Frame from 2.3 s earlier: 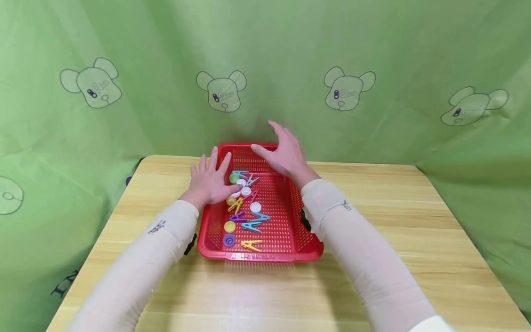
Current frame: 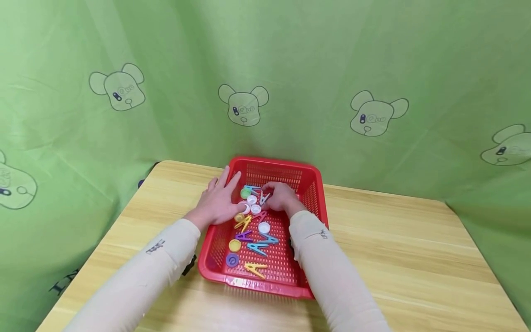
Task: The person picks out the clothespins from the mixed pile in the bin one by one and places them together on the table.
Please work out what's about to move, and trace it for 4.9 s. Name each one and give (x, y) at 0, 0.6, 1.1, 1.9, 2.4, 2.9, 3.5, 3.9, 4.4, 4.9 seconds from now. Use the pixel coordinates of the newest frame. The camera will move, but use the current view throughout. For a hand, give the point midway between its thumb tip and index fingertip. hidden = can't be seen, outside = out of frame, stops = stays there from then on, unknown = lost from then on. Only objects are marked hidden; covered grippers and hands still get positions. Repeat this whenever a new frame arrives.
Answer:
white clothespin: (264, 197) (265, 198) (266, 199) (274, 190) (277, 186) (286, 174) (314, 171) (331, 175) (349, 182) (361, 196)
right hand: (275, 196) (273, 198) (274, 199) (284, 191) (287, 188) (296, 177) (323, 174) (339, 178) (359, 185) (369, 199)

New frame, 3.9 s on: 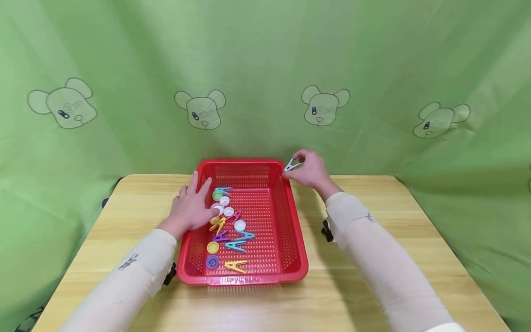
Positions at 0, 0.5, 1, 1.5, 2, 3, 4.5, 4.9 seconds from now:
white clothespin: (291, 166) (308, 171) (321, 182) (323, 191) (321, 193) (320, 196) (312, 192) (312, 192)
right hand: (301, 168) (319, 172) (330, 183) (332, 192) (330, 194) (336, 199) (325, 199) (327, 197)

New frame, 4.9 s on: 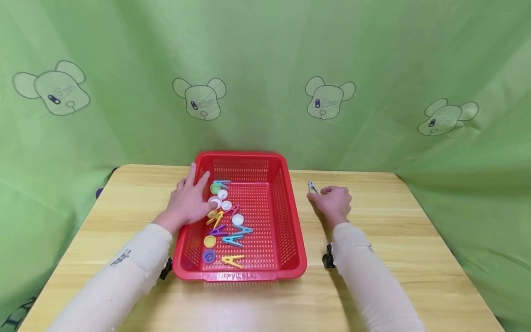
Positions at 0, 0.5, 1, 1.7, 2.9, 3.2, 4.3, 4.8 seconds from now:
right hand: (327, 193) (326, 181) (320, 159) (294, 146) (258, 158) (252, 161) (244, 180) (242, 186)

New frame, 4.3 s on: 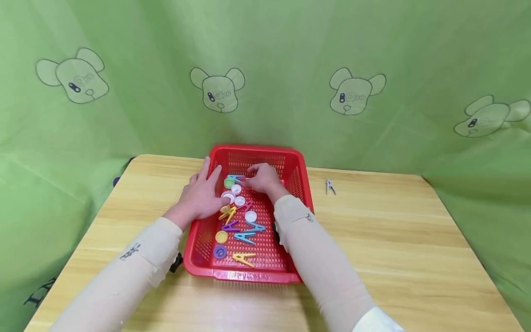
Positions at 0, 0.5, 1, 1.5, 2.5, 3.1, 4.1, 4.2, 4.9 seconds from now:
right hand: (258, 177) (257, 182) (256, 189) (258, 179) (251, 181) (249, 184) stops

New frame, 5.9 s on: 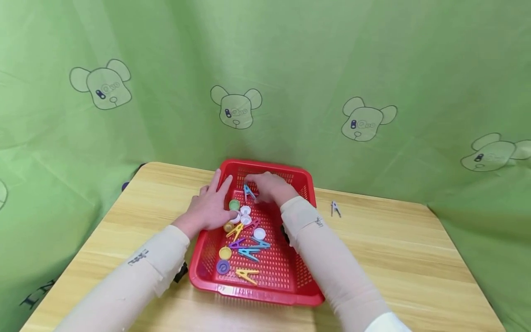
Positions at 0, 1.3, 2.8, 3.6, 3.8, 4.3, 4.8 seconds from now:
light blue clothespin: (249, 193) (286, 175) (340, 188) (353, 205) (354, 208) stops
right hand: (261, 192) (300, 174) (353, 189) (366, 207) (366, 209) stops

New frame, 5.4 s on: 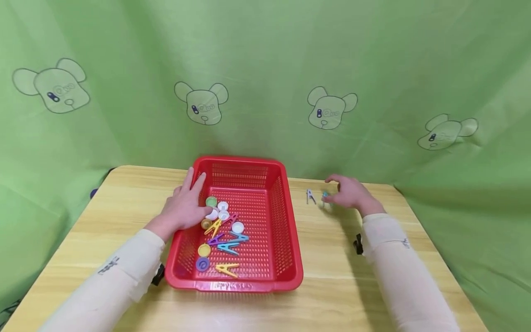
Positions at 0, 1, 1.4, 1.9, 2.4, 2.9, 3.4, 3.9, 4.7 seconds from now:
right hand: (335, 189) (301, 181) (287, 190) (262, 195) (252, 188) (245, 202) (251, 217) stops

